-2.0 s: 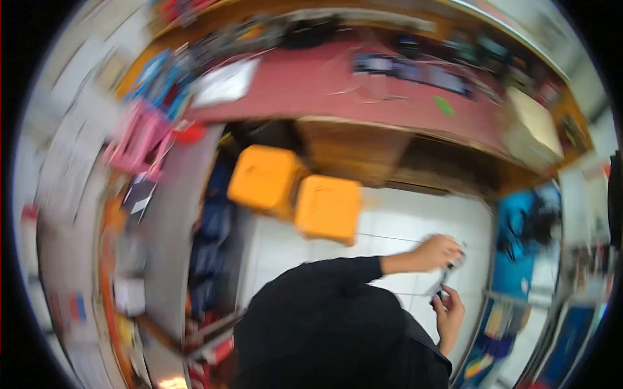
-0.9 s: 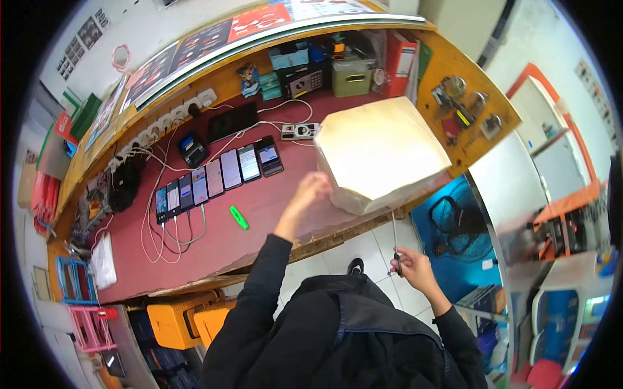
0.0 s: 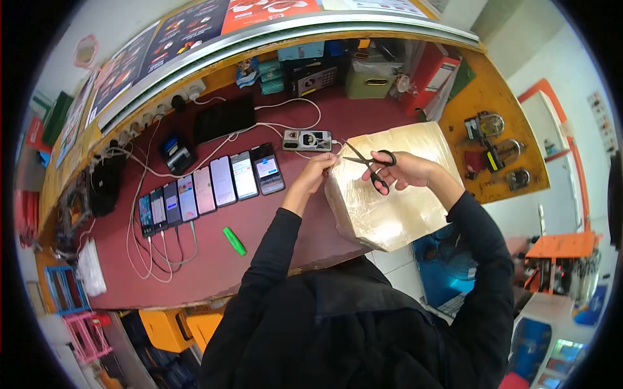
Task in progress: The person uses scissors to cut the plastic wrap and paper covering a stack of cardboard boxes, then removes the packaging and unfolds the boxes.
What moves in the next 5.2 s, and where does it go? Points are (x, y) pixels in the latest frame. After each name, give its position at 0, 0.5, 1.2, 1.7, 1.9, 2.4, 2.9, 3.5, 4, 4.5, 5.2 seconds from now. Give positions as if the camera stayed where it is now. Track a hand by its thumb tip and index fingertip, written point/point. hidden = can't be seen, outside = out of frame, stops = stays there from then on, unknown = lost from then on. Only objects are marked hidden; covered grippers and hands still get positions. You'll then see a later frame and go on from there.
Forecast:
black-handled scissors: (370, 163) (356, 144) (334, 147) (326, 113) (365, 114) (356, 116) (348, 110) (348, 130) (365, 104) (373, 123) (364, 115)
stack of flat tan cardboard boxes: (391, 190) (392, 181) (385, 182) (377, 182) (384, 184) (385, 181) (393, 178) (396, 181) (396, 177) (398, 183) (396, 184)
clear plastic wrap: (386, 190) (386, 181) (376, 184) (372, 183) (379, 184) (380, 181) (386, 178) (386, 183) (388, 177) (390, 182) (389, 184)
left hand: (334, 156)/(339, 159) (328, 154)/(334, 159) (358, 193)/(323, 189) (322, 160)/(315, 154) (333, 162)/(332, 161) (334, 158)/(333, 159) (341, 158)/(340, 155) (357, 178)/(345, 183) (341, 155)/(339, 156) (360, 173)/(352, 164) (379, 189)/(366, 188)
right hand: (371, 149)/(367, 177) (349, 127)/(361, 161) (322, 139)/(345, 153) (330, 119)/(328, 109) (364, 114)/(358, 107) (362, 123)/(356, 111) (361, 118)/(346, 105) (361, 115)/(336, 122) (382, 94)/(358, 93) (391, 115)/(367, 116) (381, 117)/(361, 110)

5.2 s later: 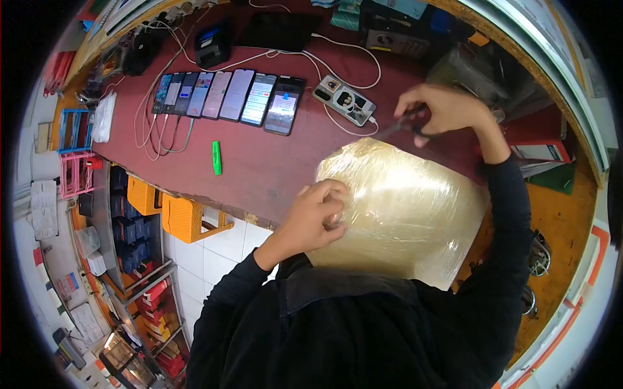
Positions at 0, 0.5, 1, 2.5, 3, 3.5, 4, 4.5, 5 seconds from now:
black-handled scissors: (401, 124) (355, 200) (387, 204) (428, 300) (346, 312) (338, 301) (348, 297) (352, 303) (364, 349)
stack of flat tan cardboard boxes: (397, 212) (403, 219) (397, 227) (389, 255) (393, 246) (399, 257) (400, 262) (402, 269) (398, 274)
clear plastic wrap: (389, 206) (397, 216) (387, 226) (355, 251) (361, 246) (358, 253) (364, 256) (363, 265) (405, 254)
left hand: (346, 222)/(330, 213) (341, 226)/(332, 220) (345, 259)/(343, 234) (332, 261)/(345, 258) (360, 253)/(368, 257) (374, 263)/(377, 264) (383, 263)/(389, 264) (390, 282)/(382, 266) (477, 230)/(471, 206)
right hand: (419, 143)/(403, 116) (372, 170)/(354, 179) (414, 184)/(391, 181) (428, 324)/(417, 288) (359, 325)/(335, 304) (334, 305)/(336, 280) (348, 291)/(349, 275) (352, 296)/(350, 283) (356, 358)/(373, 323)

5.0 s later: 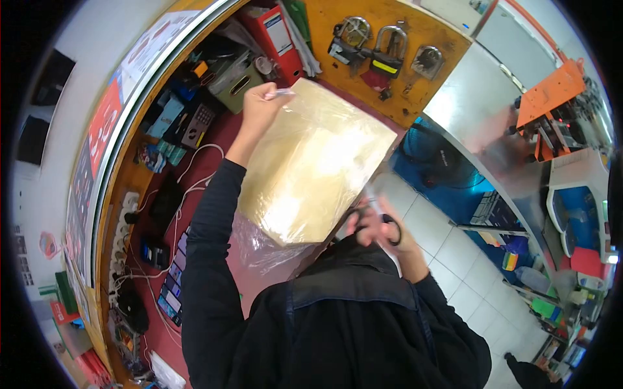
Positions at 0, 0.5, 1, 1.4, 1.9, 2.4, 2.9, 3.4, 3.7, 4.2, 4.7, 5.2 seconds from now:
black-handled scissors: (379, 212) (477, 130) (483, 131) stops
stack of flat tan cardboard boxes: (311, 163) (317, 155) (308, 148) (312, 144) (313, 151) (313, 151) (304, 152) (299, 164) (307, 159) (310, 158) (332, 141) (344, 139)
clear plastic wrap: (307, 156) (304, 127) (306, 131) (318, 132) (337, 154) (303, 170) (293, 180) (289, 225) (297, 224) (356, 184) (367, 172) (382, 158)
left hand: (291, 92)/(264, 99) (278, 50)/(259, 58) (276, 61)/(284, 64) (332, 110)/(337, 91) (246, 80)/(243, 83) (248, 125)/(250, 121) (246, 212)/(249, 214) (253, 218)/(251, 214) (267, 215)/(260, 211) (267, 216)/(270, 214) (338, 137)/(320, 125) (338, 92)/(336, 86)
right hand: (384, 222)/(362, 197) (469, 137)/(473, 139) (357, 143)/(356, 133) (363, 145)/(365, 128) (412, 173)/(423, 173) (410, 189)/(408, 188) (320, 209)/(313, 196) (311, 238)/(277, 206) (317, 237)/(288, 210) (387, 135)/(389, 119) (385, 130)/(387, 130) (390, 124)/(388, 118)

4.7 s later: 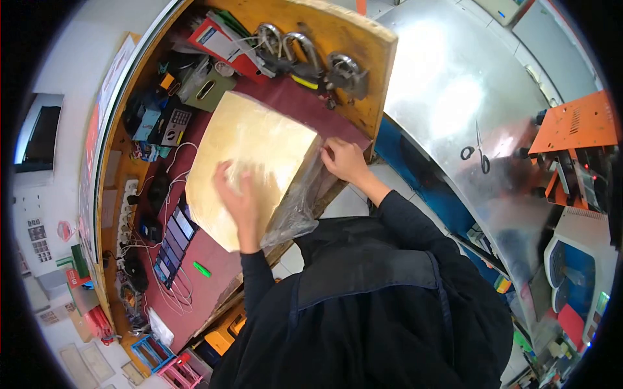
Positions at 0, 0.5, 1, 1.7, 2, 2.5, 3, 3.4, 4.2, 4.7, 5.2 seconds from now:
black-handled scissors: (479, 151) (479, 151) (479, 151) (479, 151) (480, 150) (483, 130) (470, 138) (400, 182) (282, 177) (247, 188) (243, 190)
stack of flat tan cardboard boxes: (251, 167) (263, 165) (264, 181) (249, 191) (249, 196) (244, 206) (244, 212) (246, 207) (251, 163) (238, 170) (236, 171)
clear plastic wrap: (294, 194) (305, 186) (303, 192) (305, 190) (307, 192) (306, 197) (306, 198) (305, 198) (278, 122) (245, 157) (240, 162)
left hand: (244, 171)/(227, 160) (266, 110)/(266, 102) (270, 93)/(268, 84) (270, 90)/(269, 81) (271, 104)/(270, 94) (260, 104)/(259, 94) (255, 109)/(254, 98) (253, 113)/(252, 101) (245, 185)/(219, 164) (229, 180)/(224, 174) (227, 180)/(223, 180)
right hand: (324, 147)/(329, 147) (325, 143)/(327, 134) (321, 124)/(320, 119) (415, 150)/(415, 142) (474, 168)/(479, 159) (474, 136)/(485, 135) (479, 152)/(481, 138) (403, 201)/(382, 177) (280, 173)/(280, 193) (242, 184)/(257, 197) (241, 187)/(253, 198)

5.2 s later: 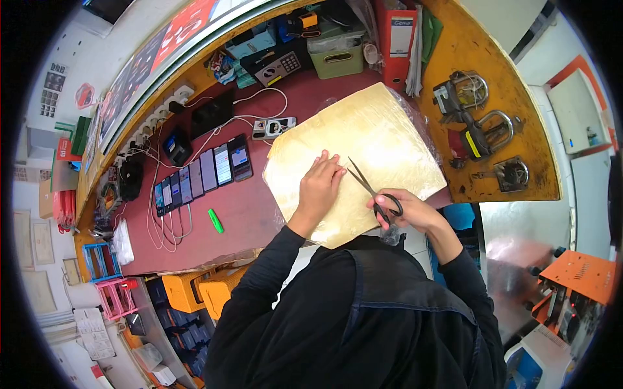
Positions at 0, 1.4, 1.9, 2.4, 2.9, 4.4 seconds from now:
black-handled scissors: (376, 195) (451, 225) (510, 238) stops
clear plastic wrap: (368, 160) (366, 165) (360, 157) (346, 165) (313, 191) (346, 233)
left hand: (342, 168)/(338, 164) (337, 177)/(336, 174) (343, 180)/(343, 170) (340, 207)/(328, 191) (251, 242)/(243, 248) (259, 188)/(261, 182)
right hand: (376, 192)/(371, 206) (456, 243)/(444, 229) (510, 239)/(513, 244) (348, 196)/(344, 187) (355, 219)/(372, 209) (411, 294)/(412, 296)

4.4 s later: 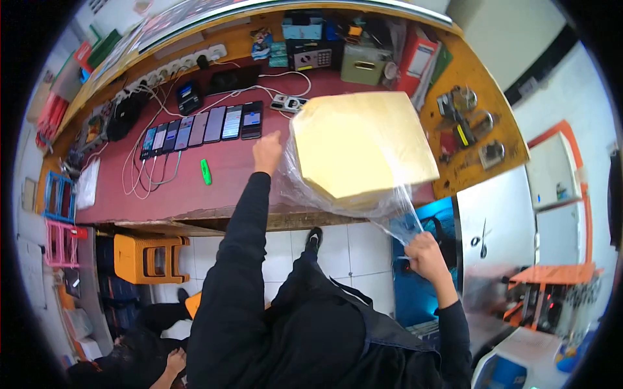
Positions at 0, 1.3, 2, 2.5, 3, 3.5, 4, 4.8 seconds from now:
black-handled scissors: (481, 240) (481, 240) (484, 241) (485, 222) (300, 146) (300, 136) (298, 121) (293, 113)
clear plastic wrap: (355, 185) (358, 143) (368, 159) (358, 142) (335, 141) (332, 137) (321, 141) (318, 146)
left hand: (276, 137)/(279, 134) (290, 140)/(294, 127) (295, 134)/(289, 134) (290, 133)/(286, 135) (288, 137)/(282, 143) (289, 139)/(286, 145) (288, 132)/(286, 137) (288, 132)/(286, 137)
right hand: (408, 253)/(410, 254) (333, 138)/(325, 121) (481, 246)/(485, 247) (481, 231)/(482, 220) (295, 131)/(298, 159) (287, 121)/(297, 143) (286, 105)/(298, 127) (276, 110)/(292, 117)

